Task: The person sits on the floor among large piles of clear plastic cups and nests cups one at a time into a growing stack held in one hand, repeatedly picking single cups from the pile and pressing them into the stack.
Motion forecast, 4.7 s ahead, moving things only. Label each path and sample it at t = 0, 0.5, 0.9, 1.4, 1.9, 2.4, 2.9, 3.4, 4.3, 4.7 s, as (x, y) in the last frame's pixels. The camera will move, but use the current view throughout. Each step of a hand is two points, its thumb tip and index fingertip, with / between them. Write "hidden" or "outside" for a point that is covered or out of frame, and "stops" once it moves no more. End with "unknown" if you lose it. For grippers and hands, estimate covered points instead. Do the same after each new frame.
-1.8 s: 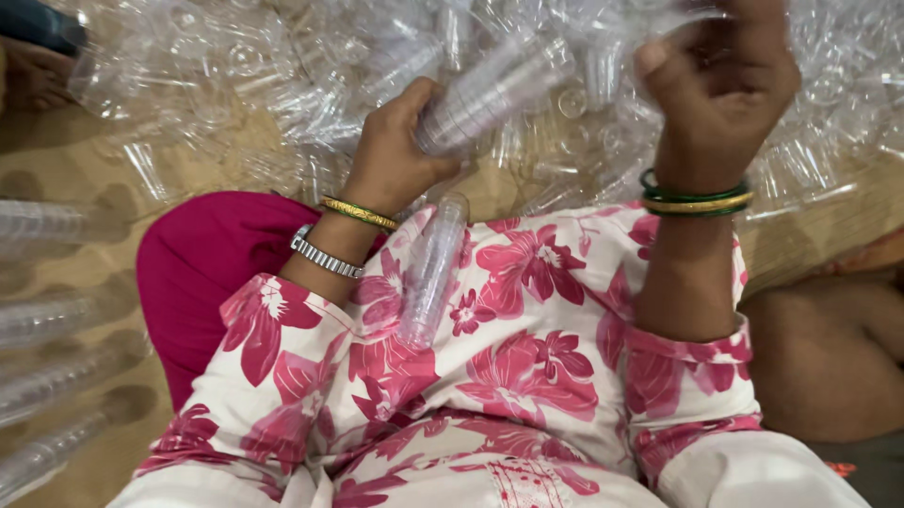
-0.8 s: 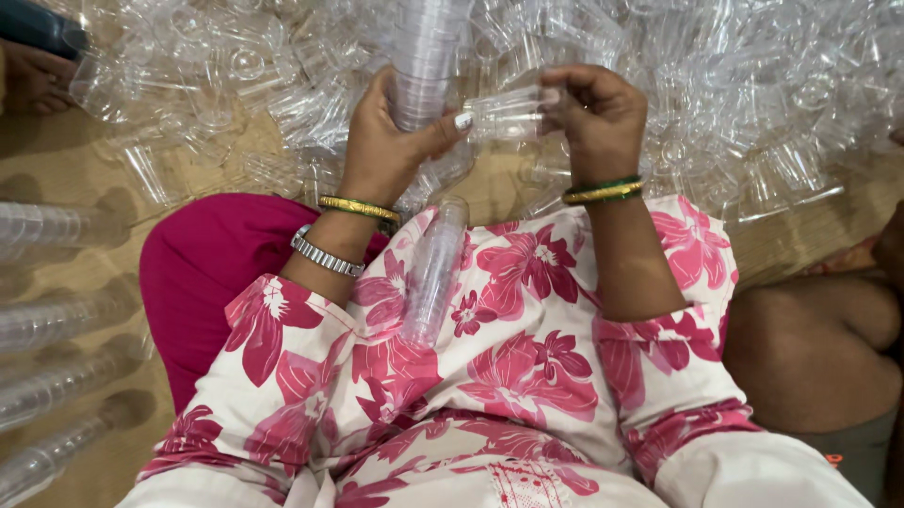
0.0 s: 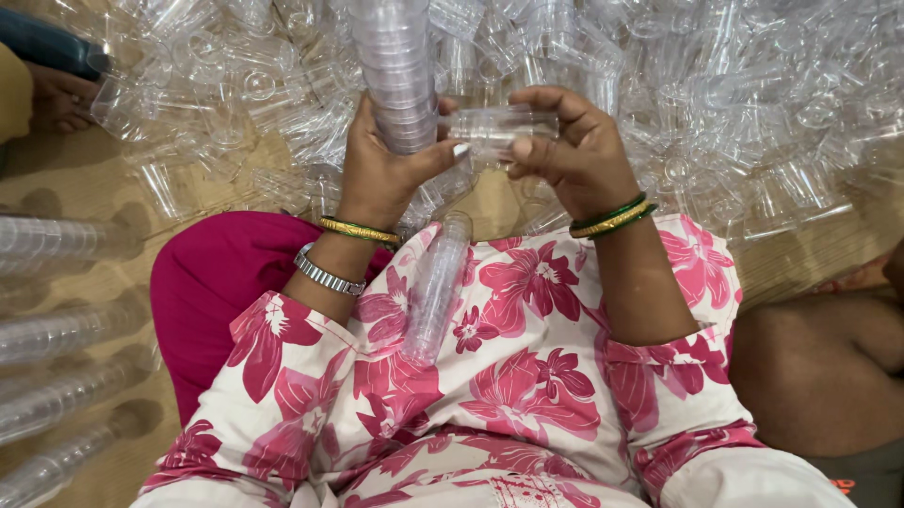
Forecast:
tall stack of clear plastic cups: (395, 68) (376, 63) (391, 65) (495, 109) (497, 110) (465, 55) (429, 75) (424, 77) (522, 117) (494, 94)
clear plastic cup: (501, 133) (508, 120) (484, 129) (664, 34) hidden hidden hidden hidden hidden hidden
clear plastic cup: hidden hidden hidden hidden hidden (526, 116) (508, 146) (505, 135) (614, 77) hidden
left hand: (461, 146)/(423, 90) (448, 133)/(413, 82) (452, 145)/(421, 91) (467, 173)/(440, 123) (470, 177)/(438, 121) (477, 149)/(443, 107) (473, 154)/(450, 106) (474, 154)/(448, 104) (471, 188)/(451, 136) (480, 184)/(457, 130)
right hand: (521, 145)/(517, 98) (555, 127)/(568, 79) (526, 121)/(517, 105) (647, 67)/(709, 34) (565, 100)/(561, 97) (552, 114)/(550, 94) (538, 129)/(527, 115) (528, 121)/(531, 110) (633, 84)/(653, 36) (532, 146)/(539, 123)

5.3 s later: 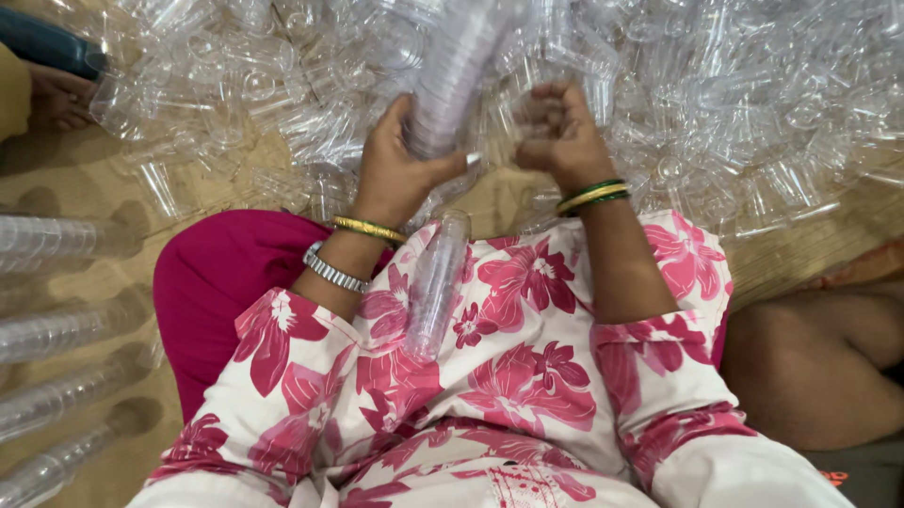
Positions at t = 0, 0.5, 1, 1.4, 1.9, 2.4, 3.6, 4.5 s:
tall stack of clear plastic cups: (455, 71) (428, 94) (436, 85) (517, 118) (501, 87) (438, 66) (474, 60) (513, 117)
clear plastic cup: (520, 120) (497, 139) (506, 125) (641, 63) hidden hidden hidden hidden
clear plastic cup: hidden hidden hidden hidden hidden (504, 100) (595, 72) (590, 88)
left hand: (468, 158)/(441, 105) (465, 138)/(439, 108) (466, 152)/(430, 88) (477, 192)/(457, 142) (477, 178)/(452, 129) (464, 143)/(428, 97) (475, 170)/(449, 118) (450, 167)/(428, 103)
right hand: (521, 156)/(535, 99) (498, 179)/(498, 108) (539, 133)/(543, 81) (664, 76)/(688, 33) (535, 125)/(528, 106) (505, 129)/(493, 115) (611, 76)/(631, 56) (618, 89)/(616, 44)

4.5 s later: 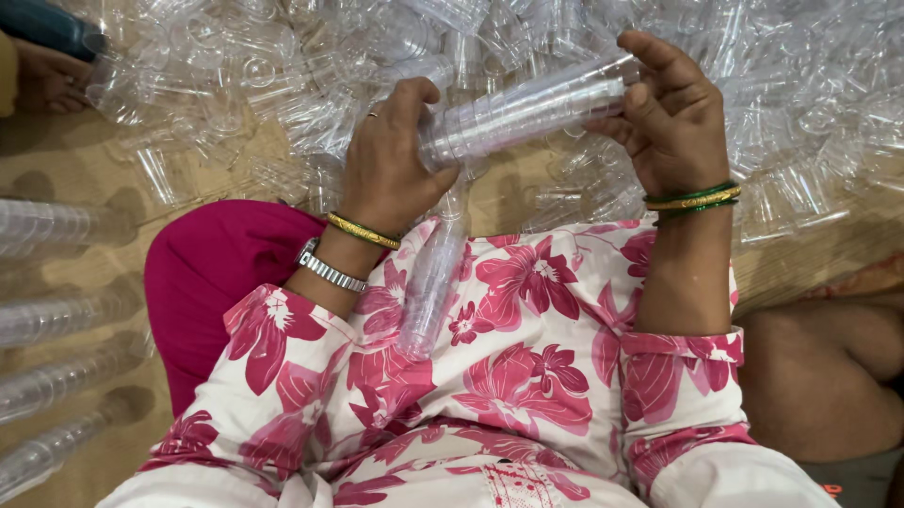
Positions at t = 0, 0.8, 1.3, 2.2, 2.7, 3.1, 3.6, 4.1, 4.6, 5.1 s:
tall stack of clear plastic cups: (520, 113) (514, 108) (522, 123) (493, 129) (497, 117) (493, 117) (497, 118) (494, 118) (506, 114) (512, 114)
left hand: (453, 162)/(433, 96) (451, 158)/(426, 110) (472, 161)/(467, 131) (450, 116)/(474, 148) (445, 134)/(474, 127) (443, 133)/(466, 141) (443, 130)/(466, 138) (441, 140)/(446, 140) (436, 139)/(475, 115) (436, 157)/(466, 109)
right hand: (630, 87)/(629, 40) (621, 91)/(620, 39) (629, 82)/(624, 24) (547, 98)/(620, 30) (537, 111)/(632, 9) (504, 127)/(607, 9) (481, 140)/(607, 21) (486, 152)/(612, 16) (512, 122)/(632, 29) (502, 125)/(638, 23)

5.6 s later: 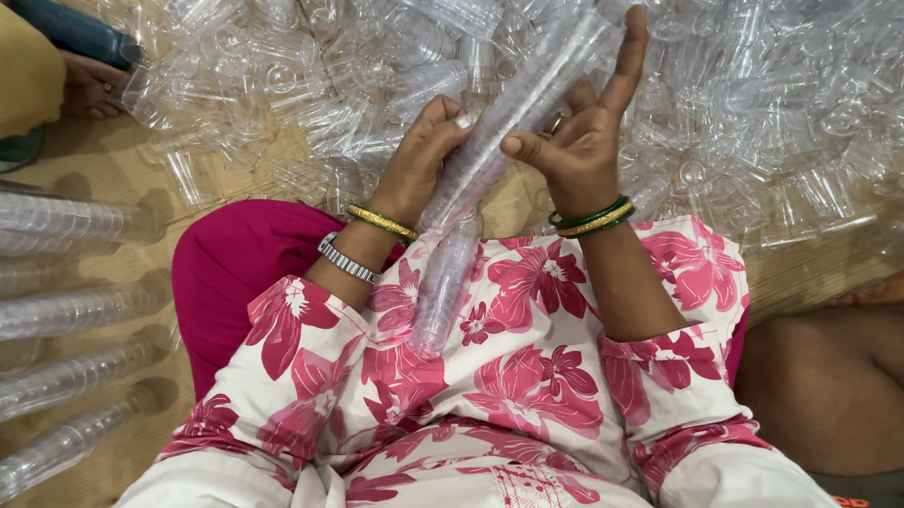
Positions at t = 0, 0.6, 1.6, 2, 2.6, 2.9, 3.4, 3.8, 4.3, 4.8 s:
tall stack of clear plastic cups: (511, 120) (511, 119) (451, 116) (198, 334) outside outside hidden hidden hidden hidden
short stack of clear plastic cups: hidden hidden (632, 46) (642, 41) (610, 41) (598, 56) (517, 96) (469, 124) (463, 141) (449, 149)
clear plastic cup: hidden hidden hidden hidden hidden hidden hidden hidden (652, 97) (517, 113)
left hand: (464, 127)/(466, 130) (469, 136)/(486, 98) (466, 135)/(437, 41) (221, 331)/(160, 233) (188, 427)/(166, 403) (180, 423)/(163, 415) (219, 286)/(202, 279) (487, 163)/(483, 53) (460, 82)/(477, 72) (475, 110)/(461, 95)
right hand: (500, 144)/(641, 23) (489, 159)/(616, 31) (638, 46)/(696, 33) (668, 27)/(704, 37) (607, 34)/(682, 13) (594, 47)/(668, 24) (522, 89)/(569, 41) (582, 84)/(580, 52) (634, 105)/(656, 95) (563, 104)/(542, 117)

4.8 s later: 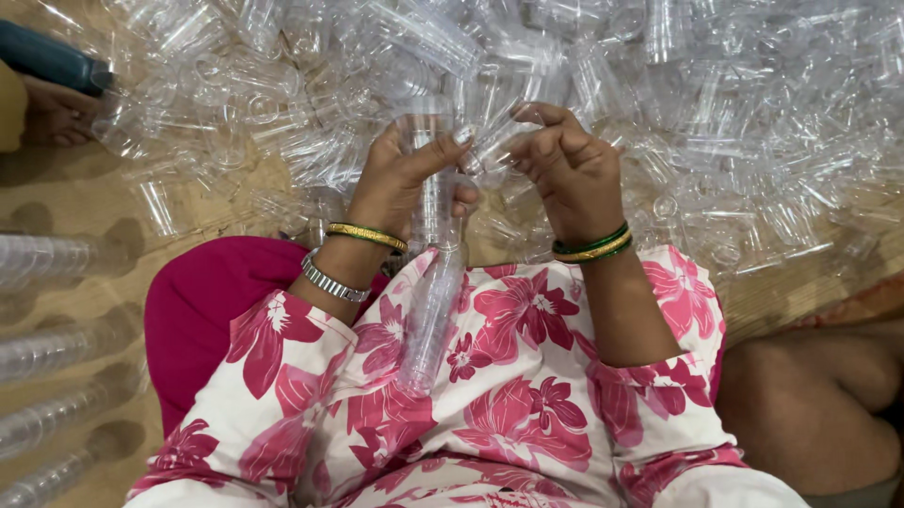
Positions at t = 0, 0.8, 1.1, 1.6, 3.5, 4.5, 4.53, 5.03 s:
short stack of clear plastic cups: (431, 176) (454, 164) (451, 143) (426, 145) (415, 178) (445, 169) (447, 173) (422, 145)
clear plastic cup: (497, 143) (527, 120) hidden hidden hidden hidden hidden hidden
clear plastic cup: hidden hidden (496, 175) (500, 141) (468, 219) (525, 164) (523, 165) (486, 152)
left hand: (456, 140)/(443, 123) (479, 186)/(454, 128) (475, 173)/(448, 122) (457, 135)/(429, 109) (473, 155)/(464, 142) (475, 154)/(466, 131) (477, 161)/(468, 139) (469, 169)/(429, 117)
right hand: (542, 135)/(522, 146) (545, 137)/(541, 144) (506, 161)/(495, 153) (552, 134)/(536, 129) (470, 259)/(469, 216) (613, 86)/(582, 86) (613, 91)/(578, 93) (535, 142)/(510, 133)

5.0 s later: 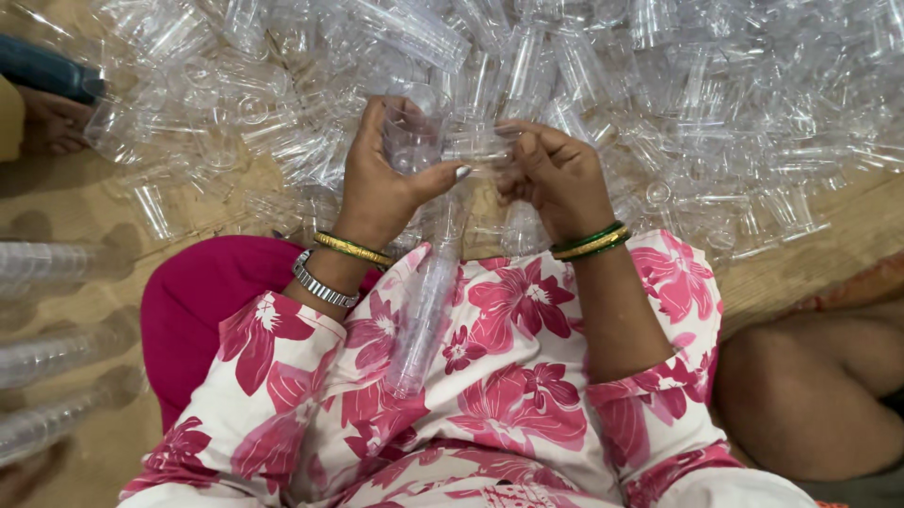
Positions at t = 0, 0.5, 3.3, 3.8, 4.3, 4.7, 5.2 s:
short stack of clear plastic cups: (412, 144) (413, 142) hidden hidden hidden (415, 122) (425, 147)
slim stack of clear plastic cups: (422, 322) (422, 322) (459, 288) (467, 292) (450, 312) stops
clear plastic cup: hidden hidden hidden hidden hidden (498, 182) (520, 156)
right hand: (526, 136)/(501, 128) (511, 171)/(520, 105) (491, 322)/(457, 302) (491, 296)/(487, 242) (488, 321)/(440, 291) (520, 172)/(519, 160) (549, 139)/(568, 127)

